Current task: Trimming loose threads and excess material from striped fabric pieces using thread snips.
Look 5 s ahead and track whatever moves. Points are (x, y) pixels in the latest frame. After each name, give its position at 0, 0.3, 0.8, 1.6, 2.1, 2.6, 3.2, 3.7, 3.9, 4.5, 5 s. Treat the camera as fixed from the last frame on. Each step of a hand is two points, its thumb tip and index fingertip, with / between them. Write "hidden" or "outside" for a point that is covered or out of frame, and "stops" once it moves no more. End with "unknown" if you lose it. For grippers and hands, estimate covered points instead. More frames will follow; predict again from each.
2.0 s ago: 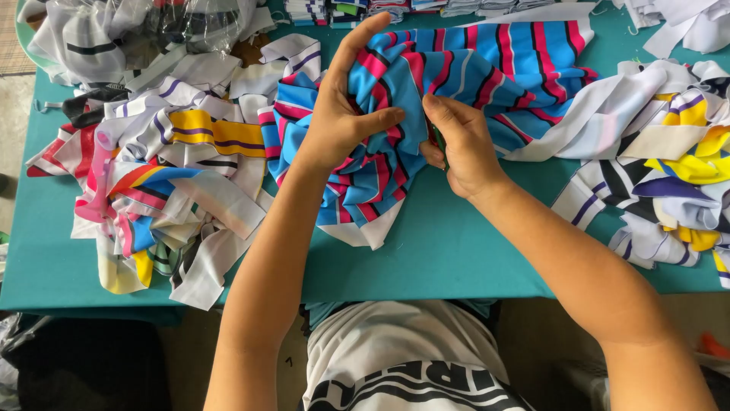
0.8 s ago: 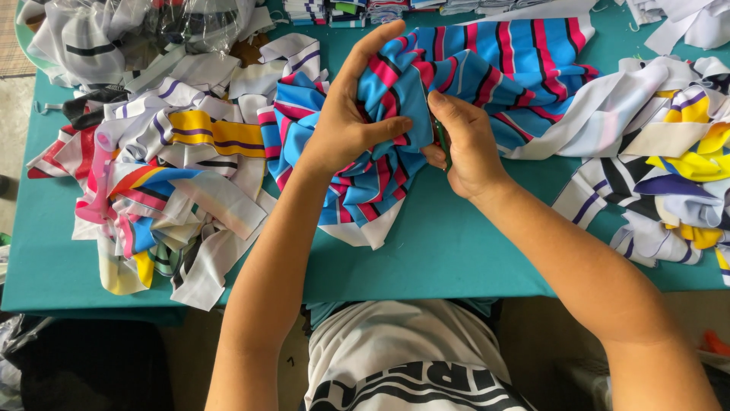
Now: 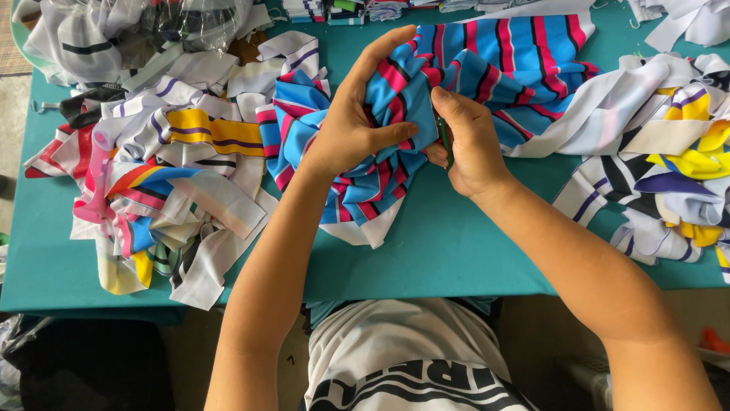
blue and pink striped fabric: (415, 108) (414, 108) (416, 109) (422, 113) (417, 127) (421, 115) (411, 112) (410, 115) (414, 116) (410, 115) (399, 111)
dark thread snips: (444, 131) (442, 131) (444, 133) (516, 57) (544, 54) (576, 34) (566, 30) (556, 33) (493, 76) (507, 64) (424, 105)
left hand: (417, 127)/(408, 35) (414, 126)/(402, 31) (414, 130)/(409, 34) (410, 108)/(425, 53) (392, 131)/(377, 93) (380, 85)/(365, 50) (349, 50)/(280, 9) (349, 74)/(348, 67) (374, 86)/(340, 56) (350, 75)/(374, 35) (362, 82)/(358, 6)
right hand: (435, 91)/(443, 129) (434, 91)/(443, 128) (436, 91)/(438, 125) (475, 56)/(473, 46) (518, 46)/(519, 51) (532, 32)/outside (541, 25)/outside (553, 43)/(548, 18) (461, 88)/(486, 49) (499, 55)/(492, 55) (429, 103)/(413, 124)

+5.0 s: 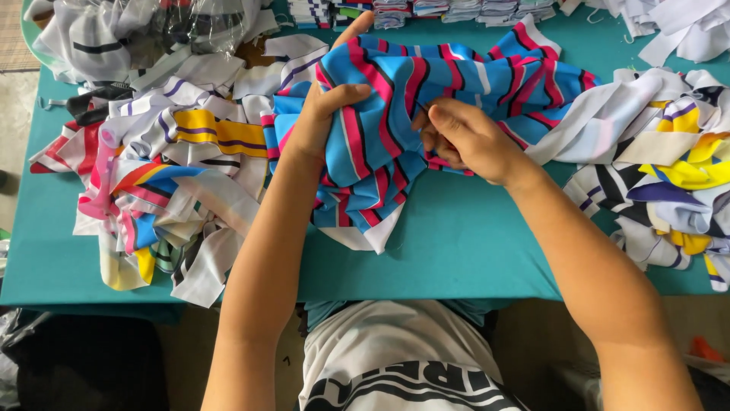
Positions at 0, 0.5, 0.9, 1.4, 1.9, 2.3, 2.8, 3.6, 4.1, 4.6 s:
blue and pink striped fabric: (401, 116) (400, 114) (405, 117) (405, 119) (408, 122) (407, 121) (409, 123) (409, 127) stops
dark thread snips: (427, 112) (420, 121) (437, 125) (444, 131) (444, 138) stops
left hand: (367, 88)/(365, 15) (361, 90)/(369, 15) (383, 79)/(379, 27) (387, 107)/(398, 39) (410, 98)/(403, 54) (406, 90)/(396, 44) (413, 95)/(384, 39) (416, 100)/(389, 38) (419, 101)/(391, 41) (423, 106)/(398, 43)
right hand: (431, 110)/(415, 130) (424, 114)/(416, 144) (436, 105)/(425, 135) (441, 97)/(423, 132) (431, 110)/(423, 128) (432, 106)/(424, 127) (431, 107)/(415, 118) (434, 107)/(420, 116) (434, 107)/(420, 115) (436, 104)/(425, 118)

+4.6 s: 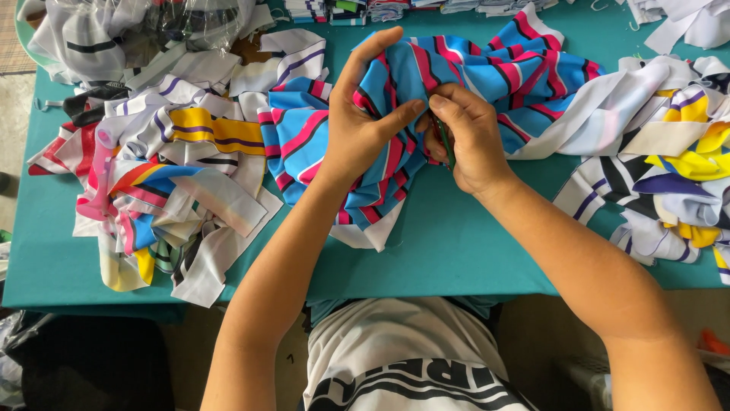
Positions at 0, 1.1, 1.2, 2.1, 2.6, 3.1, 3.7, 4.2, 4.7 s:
blue and pink striped fabric: (411, 126) (416, 103) (416, 101) (420, 105) (422, 107) (423, 110) stops
left hand: (421, 100)/(394, 36) (429, 112)/(409, 44) (427, 109)/(404, 41) (432, 117)/(411, 45) (432, 122)/(420, 50) (436, 130)/(426, 56) (434, 134)/(432, 60) (434, 140)/(435, 63) (432, 144)/(437, 66)
right hand: (435, 98)/(424, 113) (437, 96)/(436, 117) (439, 96)/(428, 106) (443, 95)/(441, 112) (446, 91)/(446, 113) (449, 89)/(450, 111) (448, 90)/(441, 105) (451, 88)/(447, 108) (453, 87)/(459, 115)

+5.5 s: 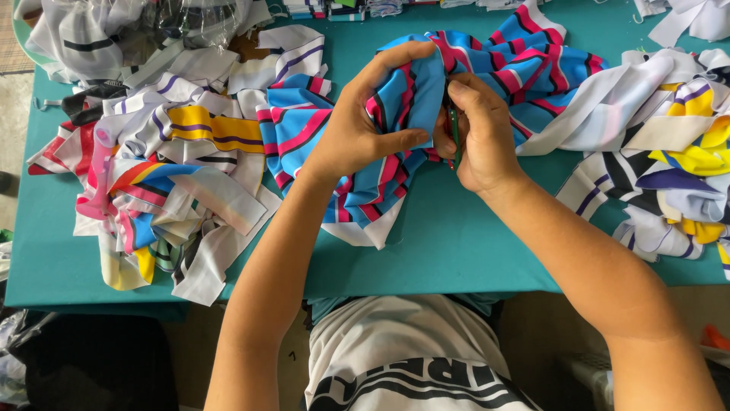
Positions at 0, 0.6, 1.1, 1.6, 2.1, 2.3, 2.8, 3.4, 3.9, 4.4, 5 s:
blue and pink striped fabric: (422, 111) (423, 112) (422, 113) (421, 115) (426, 124) (417, 152) (412, 123) (413, 125) (415, 124) (413, 128) (430, 138)
dark thread snips: (454, 126) (456, 119) (456, 119) (456, 121) (516, 71) (448, 122) (540, 53) (536, 62) (554, 54) (553, 61) (562, 42)
left hand: (430, 137)/(428, 52) (430, 145)/(434, 61) (427, 148)/(436, 63) (424, 151)/(435, 65) (410, 136)/(448, 76) (425, 132)/(451, 122) (382, 117)/(359, 104) (363, 100)/(374, 74) (387, 115)/(371, 90) (385, 104)/(393, 92) (423, 152)/(430, 102)
right hand: (453, 87)/(445, 106) (458, 84)/(458, 109) (458, 85)/(454, 105) (455, 84)/(451, 108) (473, 56)/(476, 47) (427, 131)/(422, 99) (523, 62)/(537, 70) (512, 86)/(534, 81) (524, 73)/(535, 62) (511, 72)/(509, 68) (519, 58)/(516, 55)

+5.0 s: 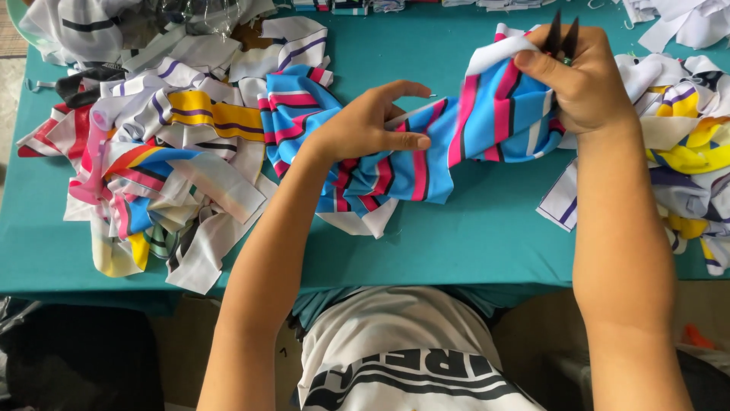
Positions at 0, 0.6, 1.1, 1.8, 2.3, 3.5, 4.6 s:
blue and pink striped fabric: (431, 131) (422, 126) (411, 116) (415, 130) (413, 122) (404, 118) (418, 125)
dark thread snips: (561, 41) (518, 53) (476, 91) (447, 113) (480, 104) (426, 119) (443, 129)
left hand: (425, 143)/(431, 96) (419, 115)/(433, 94) (367, 51)/(378, 31) (421, 110)/(408, 77) (411, 101)/(413, 77) (401, 78)/(383, 23) (423, 104)/(404, 18)
right hand: (519, 55)/(516, 53) (488, 49)/(490, 36) (444, 91)/(450, 106) (430, 122)/(420, 86) (464, 102)/(454, 103) (423, 125)/(403, 106) (441, 110)/(448, 144)

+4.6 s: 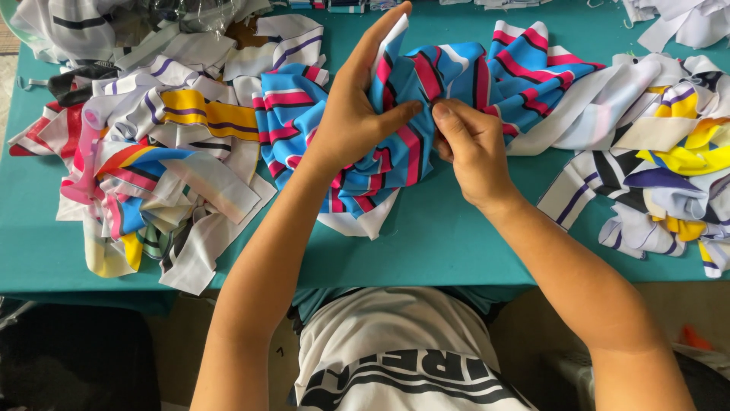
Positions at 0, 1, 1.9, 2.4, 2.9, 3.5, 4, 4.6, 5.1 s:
blue and pink striped fabric: (415, 123) (417, 120) (420, 120) (421, 117) (420, 116) (422, 116) (422, 116) (411, 112) (406, 103)
dark thread snips: (440, 128) (447, 129) (450, 134) (451, 136) (454, 134) (454, 134) (455, 133) (444, 110) (440, 92)
left hand: (420, 102)/(401, 14) (420, 103)/(396, 7) (417, 105)/(398, 10) (417, 112)/(408, 13) (414, 102)/(394, 7) (411, 100)/(386, 3) (414, 98)/(387, 2) (410, 85)/(379, 1) (404, 55)/(388, 2)
right hand: (439, 108)/(446, 142) (441, 105)/(457, 140) (441, 109)/(450, 140) (442, 110)/(455, 143) (444, 105)/(452, 136) (443, 108)/(428, 105) (445, 105)/(441, 132) (430, 85)/(448, 114) (426, 62)/(429, 85)

